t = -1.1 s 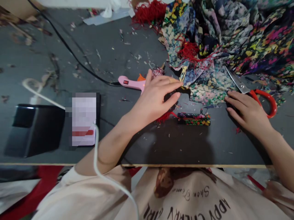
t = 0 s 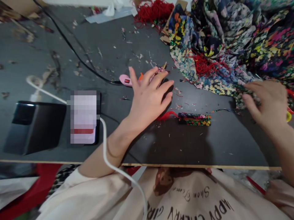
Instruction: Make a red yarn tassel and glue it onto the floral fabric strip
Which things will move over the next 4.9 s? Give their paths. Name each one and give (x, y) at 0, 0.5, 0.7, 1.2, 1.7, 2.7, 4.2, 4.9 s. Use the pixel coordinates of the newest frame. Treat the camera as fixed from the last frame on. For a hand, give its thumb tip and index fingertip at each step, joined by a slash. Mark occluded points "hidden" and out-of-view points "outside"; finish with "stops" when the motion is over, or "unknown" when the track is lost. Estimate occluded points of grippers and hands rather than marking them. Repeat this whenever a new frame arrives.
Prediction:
floral fabric strip with red tassel: (194, 119) (194, 119) (194, 119) (194, 119) (194, 119) (194, 119) (196, 124) (203, 111)
large floral fabric: (232, 46) (230, 49) (232, 47) (231, 50) (236, 49) (238, 52) (241, 53) (241, 53)
red and yellow scissors: (289, 110) (280, 106) stops
small clump of red yarn: (208, 66) (209, 79) (215, 85) (224, 87) (230, 88) (240, 90) stops
left hand: (174, 92)/(180, 84) (182, 103)/(189, 93) (185, 104)/(191, 93) (187, 112)/(194, 103) (182, 102)/(187, 95) (185, 108)/(185, 103) (183, 107)/(186, 104) (185, 111)/(188, 95)
right hand: (240, 96)/(241, 87) (214, 117)/(208, 105) (226, 113)/(219, 105) (227, 110)/(218, 99) (206, 94)/(209, 93) (209, 99)/(208, 86) (211, 126)/(210, 116) (202, 91)/(201, 96)

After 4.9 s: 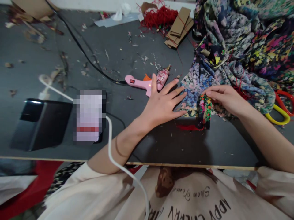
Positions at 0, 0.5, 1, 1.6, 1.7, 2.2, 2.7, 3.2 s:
floral fabric strip with red tassel: (204, 111) (209, 118) (208, 120) stops
left hand: (187, 111)/(189, 96) (175, 96)/(183, 91) (177, 97)/(175, 99) (138, 71)/(130, 41) (150, 79)/(155, 76) (168, 95)/(166, 98) (131, 88)/(132, 92) (147, 101)/(143, 112)
right hand: (204, 93)/(202, 97) (210, 101)/(206, 104) stops

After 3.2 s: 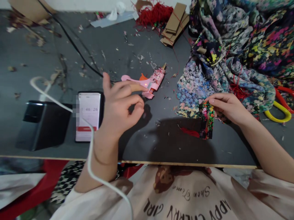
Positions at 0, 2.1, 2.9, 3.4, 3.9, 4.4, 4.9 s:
pink hot glue gun: (149, 83) (153, 94) (164, 114) (165, 119) stops
floral fabric strip with red tassel: (207, 120) (211, 103) (208, 97) stops
left hand: (143, 100)/(139, 112) (167, 99)/(160, 92) (167, 100)/(164, 107) (169, 105)/(164, 111) (170, 106)/(164, 113) (170, 106)/(164, 112) (168, 105)/(161, 112)
right hand: (207, 100)/(205, 103) (215, 92)/(215, 92) (211, 96)/(218, 100) (207, 98)/(218, 100) stops

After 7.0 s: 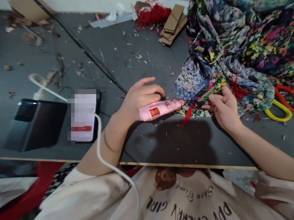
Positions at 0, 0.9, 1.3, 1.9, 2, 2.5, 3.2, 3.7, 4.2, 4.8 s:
pink hot glue gun: (160, 109) (161, 115) (161, 113) (161, 115) (161, 115) (159, 110) (154, 101) (149, 97) (144, 94) (166, 107)
floral fabric strip with red tassel: (208, 92) (202, 95) (203, 95) (203, 96) (203, 96) (200, 97) (192, 111) stops
left hand: (164, 106)/(157, 106) (165, 113)/(156, 114) (165, 112)/(166, 110) (165, 113)/(155, 113) (165, 114)/(156, 113) (166, 112)/(160, 108) (159, 93)/(158, 93) (150, 88)/(151, 90) (153, 90)/(150, 87) (165, 98)/(168, 99)
right hand: (207, 95)/(219, 97) (205, 96)/(204, 95) (205, 96)/(205, 95) (205, 96)/(205, 95) (205, 97)/(204, 95) (202, 100)/(203, 98) (199, 48)/(195, 53) (149, 31)/(151, 27) (131, 20)/(127, 18) (215, 65)/(214, 58)

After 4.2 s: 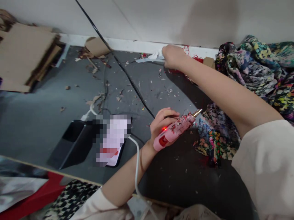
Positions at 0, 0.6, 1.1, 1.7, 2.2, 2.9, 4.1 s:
pink hot glue gun: (174, 131) (191, 143) (197, 141) (196, 139) (196, 139) (197, 140) (198, 142)
translucent glue stick: hidden (270, 104) (183, 197) (167, 188) (164, 188) (155, 189) (159, 189)
left hand: (183, 130)/(180, 123) (192, 136)/(193, 135) (195, 136)/(194, 134) (198, 137)/(192, 133) (197, 137)/(193, 133) (195, 136)/(193, 133) (194, 137)/(196, 134)
right hand: (168, 62)/(165, 59) (248, 120)/(248, 115) (180, 205)/(175, 196) (162, 196)/(159, 187) (163, 193)/(159, 189) (166, 179)/(163, 175) (174, 174)/(168, 170)

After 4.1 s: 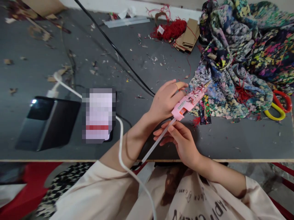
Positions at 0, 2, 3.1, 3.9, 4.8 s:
pink hot glue gun: (188, 103) (186, 107) (179, 107) (178, 112) (178, 111)
floral fabric strip with red tassel: (205, 110) (205, 110) (215, 92) (216, 87) (213, 89)
translucent glue stick: (158, 141) (155, 135) (143, 131) (138, 127) (137, 127)
left hand: (184, 98)/(186, 97) (184, 99)/(184, 100) (180, 97)/(182, 99) (182, 103)/(175, 109) (181, 100)/(174, 108)

